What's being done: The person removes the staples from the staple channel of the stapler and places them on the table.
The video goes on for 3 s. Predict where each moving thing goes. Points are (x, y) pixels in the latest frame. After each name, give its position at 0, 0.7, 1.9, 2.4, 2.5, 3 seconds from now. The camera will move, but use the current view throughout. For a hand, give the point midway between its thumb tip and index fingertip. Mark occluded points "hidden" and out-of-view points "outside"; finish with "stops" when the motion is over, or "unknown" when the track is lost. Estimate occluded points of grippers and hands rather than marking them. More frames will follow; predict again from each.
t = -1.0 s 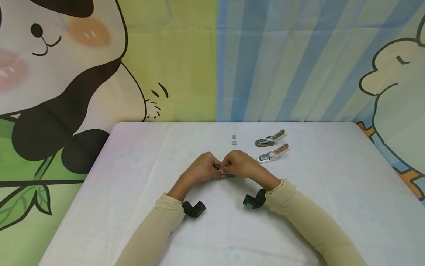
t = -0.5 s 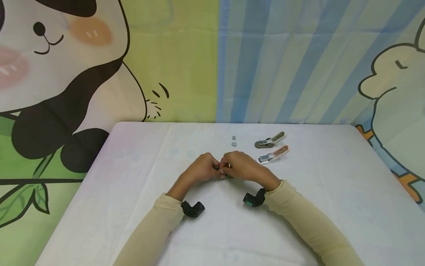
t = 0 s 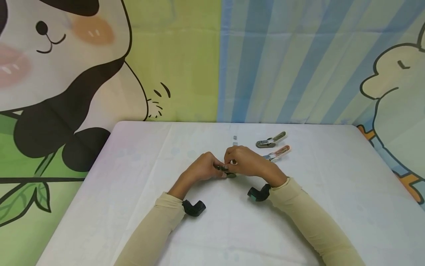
green and white stapler: (228, 172) (233, 172) (233, 172) (235, 171) (235, 171) (265, 173)
left hand: (224, 175) (224, 174) (224, 174) (225, 174) (227, 174) (255, 178)
right hand: (225, 168) (230, 148) (238, 149) (241, 170) (243, 170) (277, 172)

